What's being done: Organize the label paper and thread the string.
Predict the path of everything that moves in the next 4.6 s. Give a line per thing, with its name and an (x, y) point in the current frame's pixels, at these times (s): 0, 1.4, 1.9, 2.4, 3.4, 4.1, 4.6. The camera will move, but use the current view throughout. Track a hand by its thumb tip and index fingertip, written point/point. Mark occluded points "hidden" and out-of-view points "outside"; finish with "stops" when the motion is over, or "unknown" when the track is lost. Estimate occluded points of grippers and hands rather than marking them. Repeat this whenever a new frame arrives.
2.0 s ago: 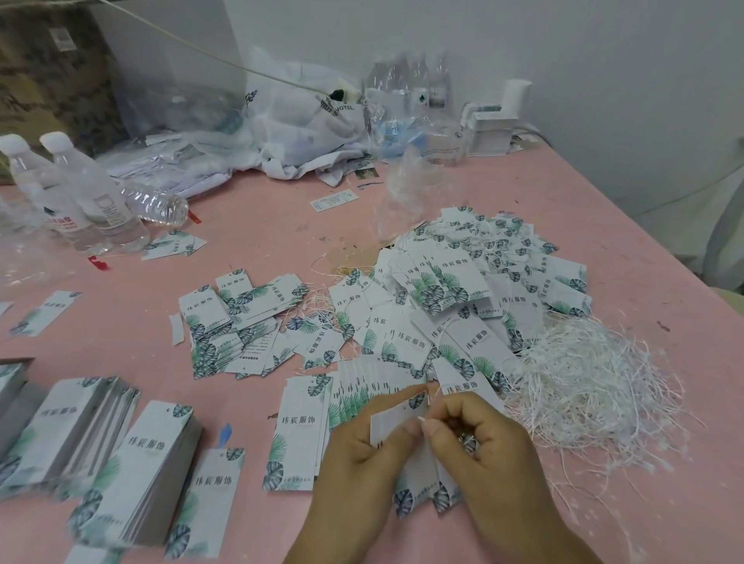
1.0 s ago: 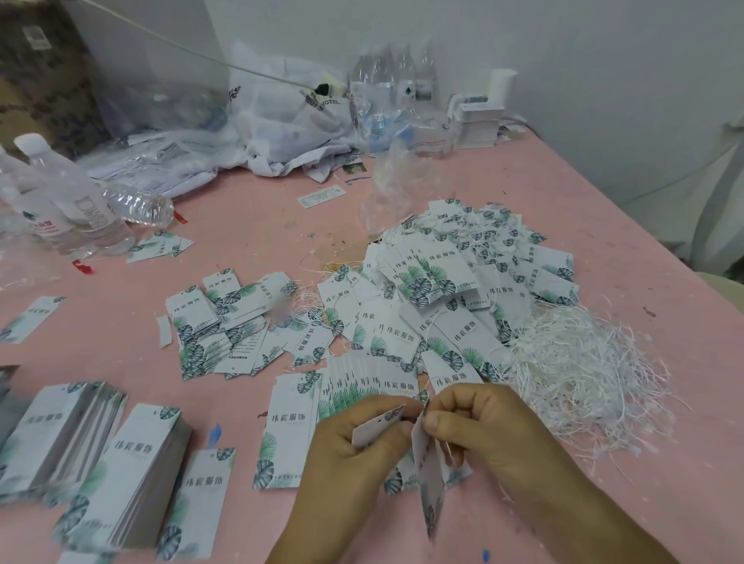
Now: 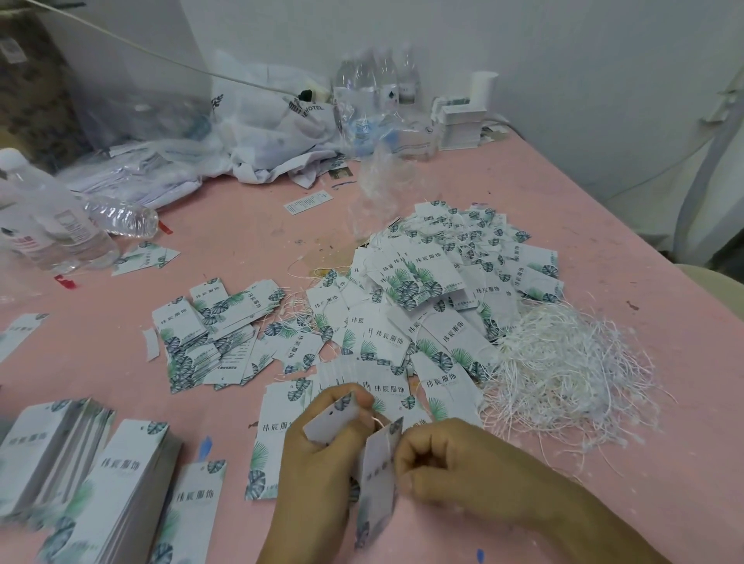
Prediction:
white leaf-print hang tag: (377, 483) (441, 446) (436, 489) (436, 502) (450, 492) (418, 464) (446, 434)
white leaf-print hang tag: (334, 426) (349, 444) (374, 457) (379, 435) (394, 472) (371, 448) (373, 441)
white tag string: (381, 421) hidden hidden hidden (399, 409) (336, 397) (341, 393)
left hand: (374, 419)/(370, 409) (378, 411)/(362, 393) (401, 428)/(395, 407) (402, 429)/(396, 427) (408, 419)/(406, 415) (309, 391)/(342, 393) (289, 391)/(313, 394)
right hand: (397, 482)/(400, 489) (416, 405)/(411, 379) (400, 426)/(391, 424) (395, 419)/(390, 420) (398, 419)/(396, 408) (389, 490)/(399, 402) (442, 412)/(432, 425)

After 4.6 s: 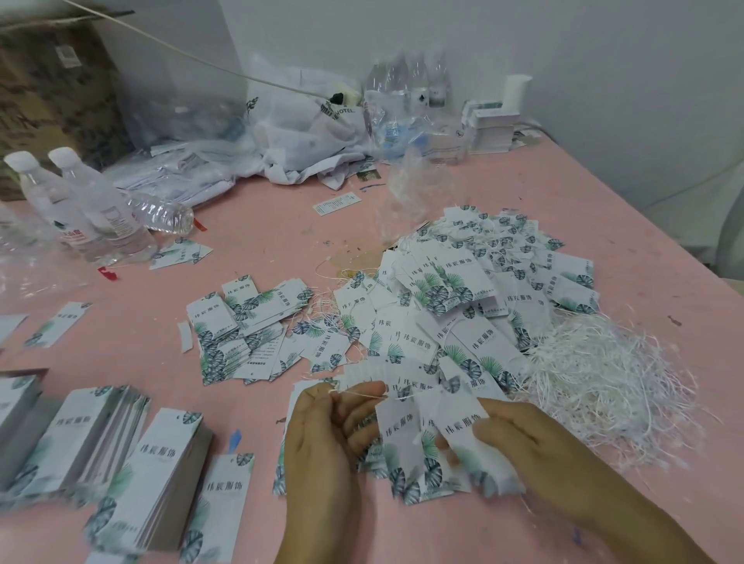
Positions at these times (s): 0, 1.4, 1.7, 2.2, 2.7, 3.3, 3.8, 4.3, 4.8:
white leaf-print hang tag: (475, 443) (426, 424) (415, 447) (438, 471) (449, 474) (440, 512) (438, 513) (437, 514) (440, 519)
white leaf-print hang tag: (401, 445) (399, 436) (403, 445) (433, 472) (444, 474) (422, 509) (422, 504) (420, 505) (431, 519)
white tag string: (370, 395) (414, 405) (407, 423) (450, 460) (458, 465) (435, 478) (429, 479) (428, 477) (435, 485)
left hand: (319, 390)/(342, 395) (324, 380)/(336, 385) (342, 384)/(353, 398) (425, 425)/(431, 418) (439, 444)/(433, 415) (436, 430)/(431, 431) (431, 431)/(434, 432) (435, 429)/(439, 433) (449, 453)/(434, 442)
right hand: (472, 421)/(461, 433) (490, 391)/(468, 380) (486, 393)/(457, 388) (448, 416)/(429, 403) (447, 429)/(433, 416) (424, 435)/(418, 436) (440, 429)/(436, 424) (433, 431)/(427, 428) (440, 444)/(437, 447)

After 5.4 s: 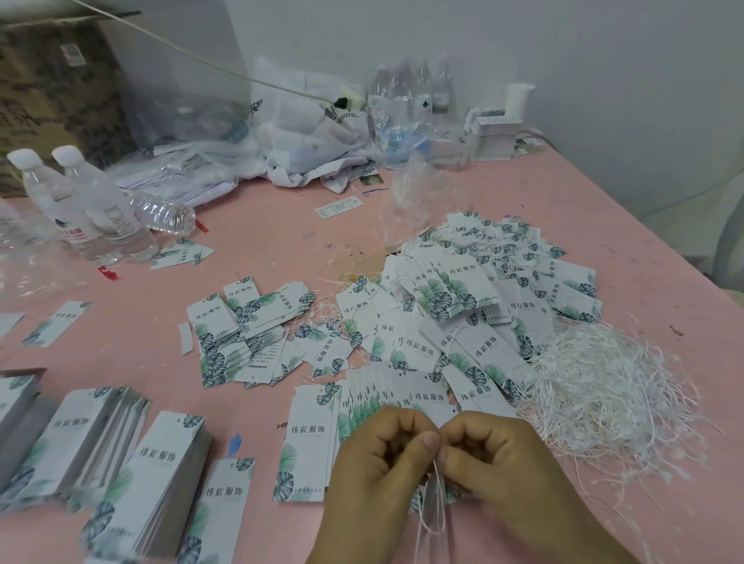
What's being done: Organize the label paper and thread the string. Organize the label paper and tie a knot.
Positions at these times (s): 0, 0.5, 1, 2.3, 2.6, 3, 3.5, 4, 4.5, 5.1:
white leaf-print hang tag: (442, 529) (424, 481) (441, 480) (477, 296) stops
white leaf-print hang tag: (421, 529) (417, 487) (406, 486) (460, 300) stops
white tag string: (434, 500) (399, 446) (351, 406) hidden hidden hidden hidden hidden hidden hidden
white leaf-print hang tag: (306, 442) (306, 442) (306, 442) (306, 442) (298, 435) (304, 439) (304, 451) (391, 462) (430, 464) (418, 469)
white leaf-print hang tag: hidden hidden hidden (438, 457) (439, 450) (446, 439) (466, 412) (445, 441) (452, 440) (414, 479)
left hand: (441, 440)/(438, 445) (401, 414)/(393, 417) (327, 373)/(340, 380) (378, 414)/(382, 416) (310, 415)/(284, 389) (323, 415)/(289, 399) (307, 403)/(298, 424) (380, 401)/(385, 413) (409, 418)/(414, 401) (393, 417)/(393, 374)
right hand: (429, 459)/(428, 465) (427, 478)/(411, 399) (412, 468)/(405, 450) (420, 493)/(415, 438) (420, 476)/(432, 416) (444, 440)/(444, 448) (463, 408)/(454, 392) (447, 435)/(436, 427) (449, 426)/(434, 422) (517, 404)/(513, 395)

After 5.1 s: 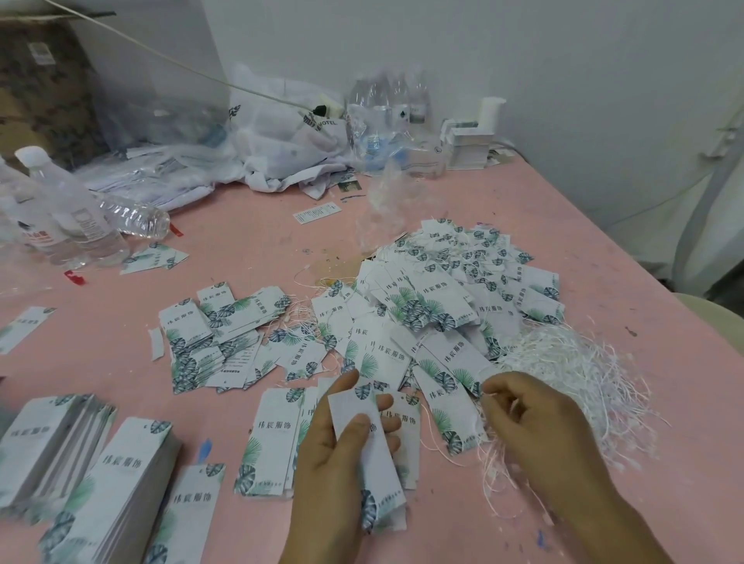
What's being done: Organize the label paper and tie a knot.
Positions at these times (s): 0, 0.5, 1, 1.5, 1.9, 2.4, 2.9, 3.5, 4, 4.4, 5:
white leaf-print hang tag: (369, 457) (375, 469) (396, 500) (390, 495) (393, 492) (375, 485) (358, 466) (376, 483) (378, 486) (377, 491) (385, 496)
white leaf-print hang tag: (381, 477) (384, 474) (406, 502) (397, 506) (402, 496) (384, 485) (366, 475) (381, 485) (384, 489) (383, 493) (392, 498)
white tag string: (484, 401) (481, 412) (452, 411) (425, 435) (415, 438) (362, 416) (356, 408) (380, 413) (384, 419) (382, 423) (411, 454)
left hand: (363, 417)/(362, 375) (399, 427)/(383, 401) (423, 447)/(419, 434) (435, 454)/(428, 445) (401, 428)/(403, 439) (377, 417)/(368, 420) (343, 396)/(351, 409) (382, 404)/(376, 423) (389, 408)/(381, 427) (380, 417)/(382, 430) (400, 414)/(401, 436)
right hand: (482, 402)/(477, 393) (489, 406)/(485, 414) (450, 421)/(449, 396) (426, 452)/(427, 423) (439, 446)/(427, 421) (470, 421)/(458, 417) (499, 397)/(493, 397) (518, 376)/(505, 369) (509, 384)/(503, 378) (586, 353)/(583, 340) (431, 432)/(423, 387)

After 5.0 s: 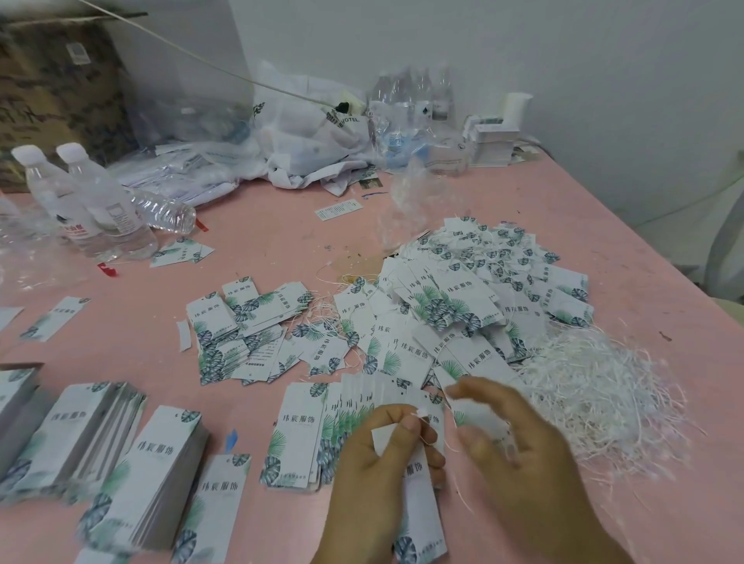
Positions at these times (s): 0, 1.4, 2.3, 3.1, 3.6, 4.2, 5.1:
white leaf-print hang tag: (415, 494) (422, 505) (425, 500) (442, 487) (446, 475) (444, 459) (457, 483)
white leaf-print hang tag: (420, 497) hidden hidden (411, 449) (405, 459) (392, 449) (412, 466)
white tag string: (439, 454) (455, 447) (453, 434) (462, 432) (460, 427) (436, 420) (437, 432)
left hand: (428, 413)/(429, 436) (444, 438)/(449, 457) (420, 426)/(452, 437) (454, 451)/(450, 410) (430, 436)/(431, 410) (422, 427)/(417, 404) (438, 438)/(431, 414)
right hand: (461, 432)/(452, 387) (562, 362)/(558, 358) (442, 437)/(434, 430) (448, 435)/(446, 429) (445, 436)/(446, 429) (479, 405)/(460, 405) (438, 442)/(433, 432)

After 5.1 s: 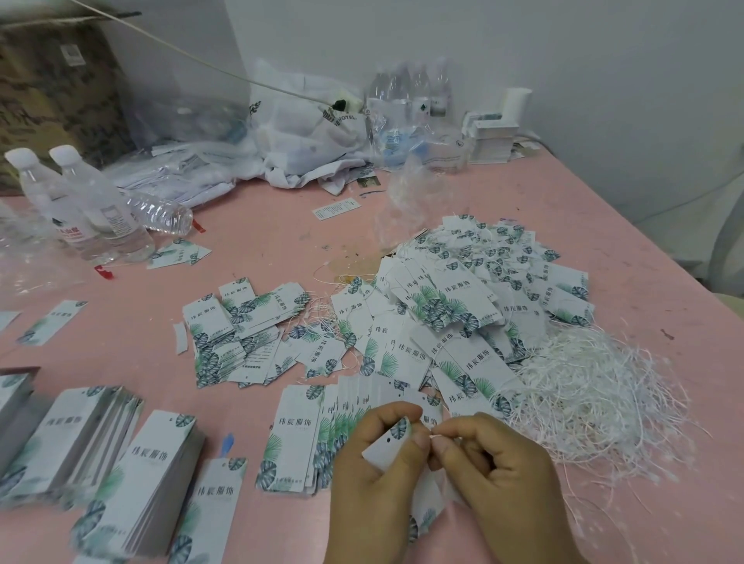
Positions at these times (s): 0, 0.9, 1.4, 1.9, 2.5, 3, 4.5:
white leaf-print hang tag: (452, 488) (455, 488) (457, 487) (482, 471) (433, 457) (434, 454) (438, 462)
white leaf-print hang tag: (407, 471) (436, 459) (439, 478) (428, 448) (401, 433) (403, 444) (418, 455)
white tag string: (432, 436) (448, 425) (436, 430) (419, 420) (413, 417) (428, 420) (421, 426)
left hand: (433, 442)/(426, 418) (433, 471)/(461, 431) (444, 449)/(437, 427) (370, 407)/(393, 414) (334, 392)/(339, 393) (385, 409)/(375, 386) (406, 424)/(411, 420)
right hand: (433, 446)/(428, 436) (444, 435)/(442, 427) (438, 441)/(435, 436) (512, 386)/(487, 371) (485, 414)/(469, 390) (471, 410)/(456, 395) (437, 439)/(431, 433)

